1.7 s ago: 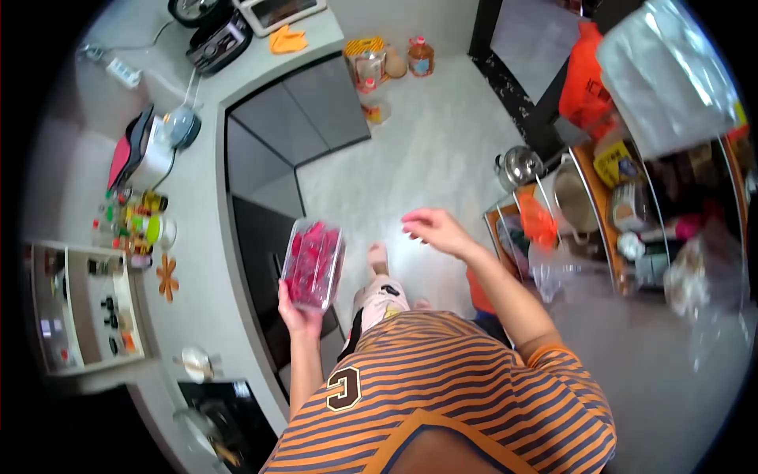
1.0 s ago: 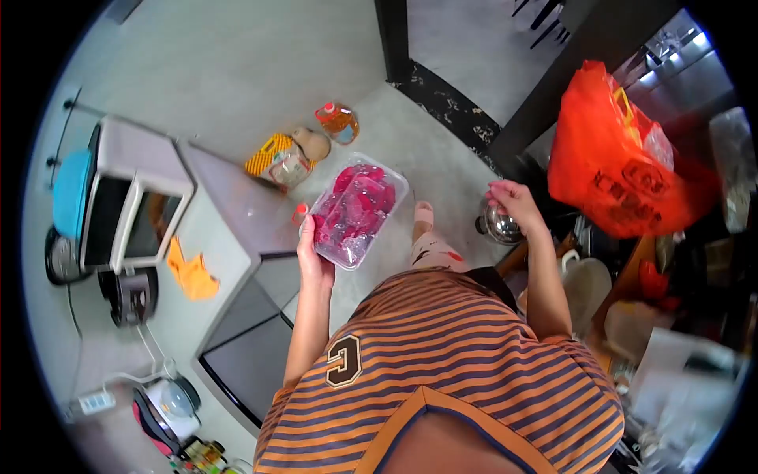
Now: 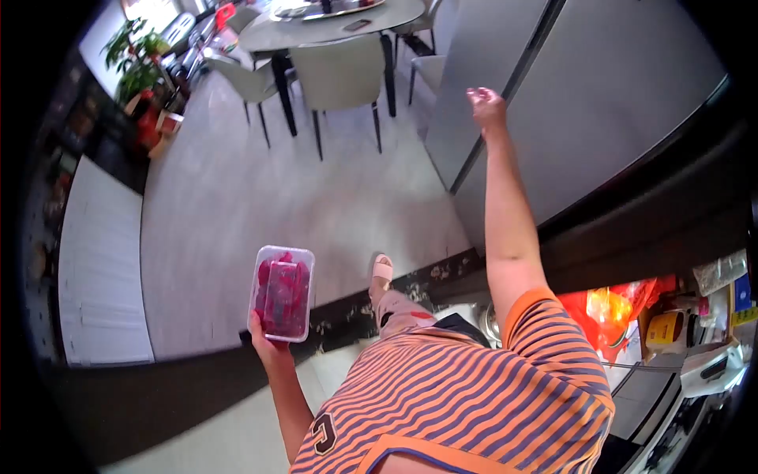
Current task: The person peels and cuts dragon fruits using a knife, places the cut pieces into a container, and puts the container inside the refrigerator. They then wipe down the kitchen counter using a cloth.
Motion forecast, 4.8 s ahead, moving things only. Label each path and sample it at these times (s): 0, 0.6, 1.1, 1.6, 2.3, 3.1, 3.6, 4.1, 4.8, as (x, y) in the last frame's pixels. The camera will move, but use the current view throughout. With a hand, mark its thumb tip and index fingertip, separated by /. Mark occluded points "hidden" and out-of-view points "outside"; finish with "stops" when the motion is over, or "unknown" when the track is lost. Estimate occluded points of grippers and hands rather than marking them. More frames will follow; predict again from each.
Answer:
clear plastic container of cut dragon fruit: (282, 293) (303, 117) (386, 59) (490, 43) (650, 59) (644, 45) hidden hidden hidden
gray refrigerator door: (592, 124) (546, 118) (589, 95) (660, 201) (697, 239) (678, 220) (629, 119) (625, 87) hidden
left hand: (250, 313)/(262, 298) (275, 124)/(287, 127) (368, 60)/(376, 71) (475, 41)/(487, 55) (644, 46)/(650, 59) (603, 64)/(603, 73) (424, 85)/(421, 85) (461, 197)/(458, 198) (500, 418)/(504, 411)
right hand: (466, 90)/(477, 89) (550, 41)/(557, 41) (518, 37)/(525, 38) (557, 112)/(546, 132) (577, 178)/(585, 201) (538, 125)/(537, 148) (481, 51)/(484, 56) (446, 296)/(444, 309) outside

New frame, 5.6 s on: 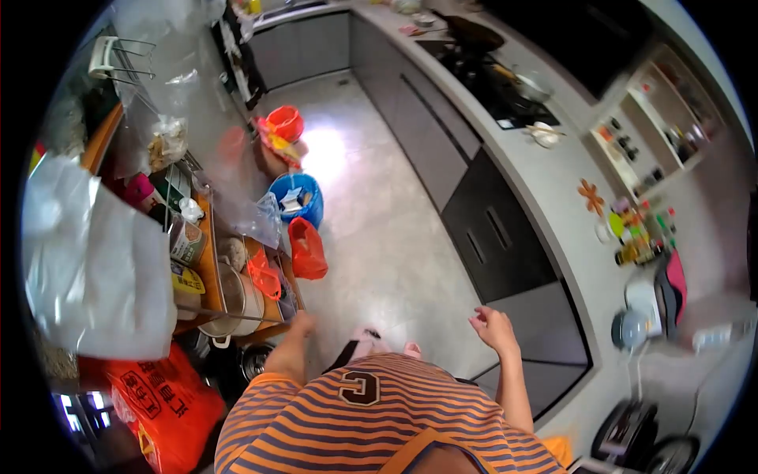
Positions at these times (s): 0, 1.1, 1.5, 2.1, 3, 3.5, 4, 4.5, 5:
pale yellow cleaning cloth: hidden hidden hidden outside (374, 3) outside outside outside (261, 9)
left hand: (313, 317)/(309, 322) (292, 121)/(294, 126) (277, 112)/(280, 110) (290, 68)/(288, 71) (292, 13)/(291, 13) (295, 13)/(294, 14) (295, 13)/(293, 15) (290, 8)/(289, 8) (255, 22)/(252, 25)
right hand: (472, 320)/(479, 311) (367, 48)/(369, 49) (342, 38)/(344, 40) (342, 12)/(344, 14) (374, 2)/(378, 2) (317, 8)/(314, 6) (361, 3)/(362, 2) (292, 14)/(289, 13) (258, 25)/(254, 24)

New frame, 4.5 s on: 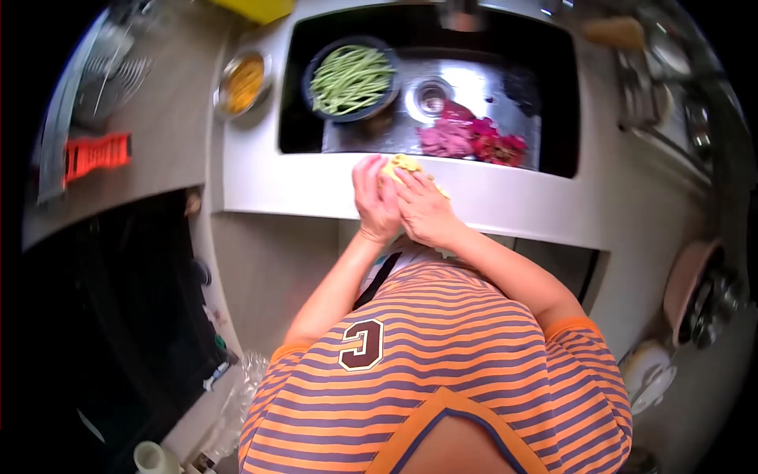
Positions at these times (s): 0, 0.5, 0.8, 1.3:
pale yellow cleaning cloth: (409, 173) (230, 173) (250, 167) (298, 171)
left hand: (388, 178)/(383, 161) (246, 192)/(243, 186) (284, 188)/(269, 177) (291, 175)/(264, 164)
right hand: (396, 215)/(382, 191) (263, 203)/(247, 191) (294, 204)/(274, 189) (395, 129)/(393, 117)

